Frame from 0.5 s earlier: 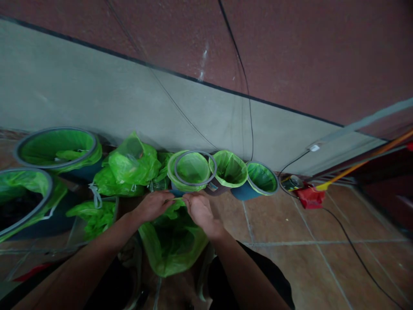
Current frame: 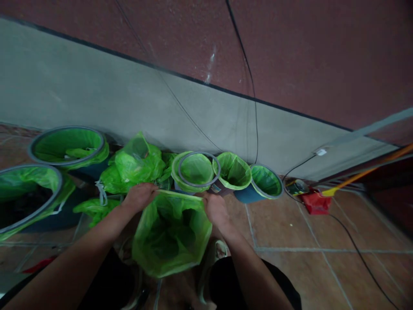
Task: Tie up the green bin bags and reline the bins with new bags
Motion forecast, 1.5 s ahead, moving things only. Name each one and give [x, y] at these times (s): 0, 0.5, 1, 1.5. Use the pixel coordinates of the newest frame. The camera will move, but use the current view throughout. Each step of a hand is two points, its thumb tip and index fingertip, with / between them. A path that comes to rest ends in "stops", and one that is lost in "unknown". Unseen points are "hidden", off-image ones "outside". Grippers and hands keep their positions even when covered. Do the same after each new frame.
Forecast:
left hand: [159, 192]/[157, 197] [161, 193]/[162, 195] [158, 205]/[158, 209] [176, 198]/[176, 202]
right hand: [205, 200]/[203, 203] [196, 213]/[198, 197] [193, 205]/[190, 209] [187, 201]/[185, 204]

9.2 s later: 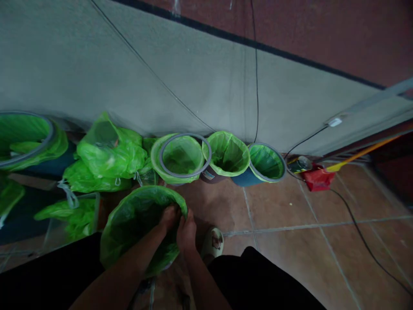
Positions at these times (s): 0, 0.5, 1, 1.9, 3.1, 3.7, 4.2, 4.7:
green bin bag: [141, 229] [142, 230] [143, 235] [151, 235] [153, 233] [155, 225] [159, 232] [158, 232]
blue plastic bin: [143, 234] [143, 234] [143, 234] [150, 238] [151, 236] [151, 231] [156, 235] [157, 235]
right hand: [184, 218]/[183, 207] [181, 200]/[183, 196] [184, 191]/[180, 188] [170, 196]/[167, 193] [173, 194]/[172, 189] unknown

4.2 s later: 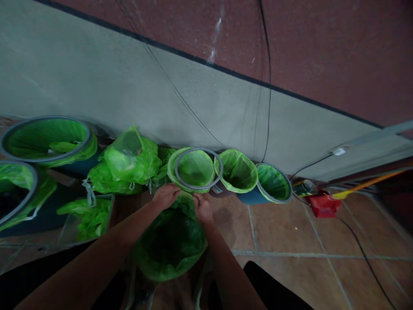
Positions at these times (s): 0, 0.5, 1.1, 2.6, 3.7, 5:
green bin bag: [170, 239] [169, 239] [165, 231] [164, 235] [165, 237] [165, 241]
right hand: [197, 199]/[194, 196] [193, 206]/[193, 203] [198, 219]/[204, 213] [183, 194]/[185, 191] [195, 218]/[202, 210] [185, 202]/[183, 198]

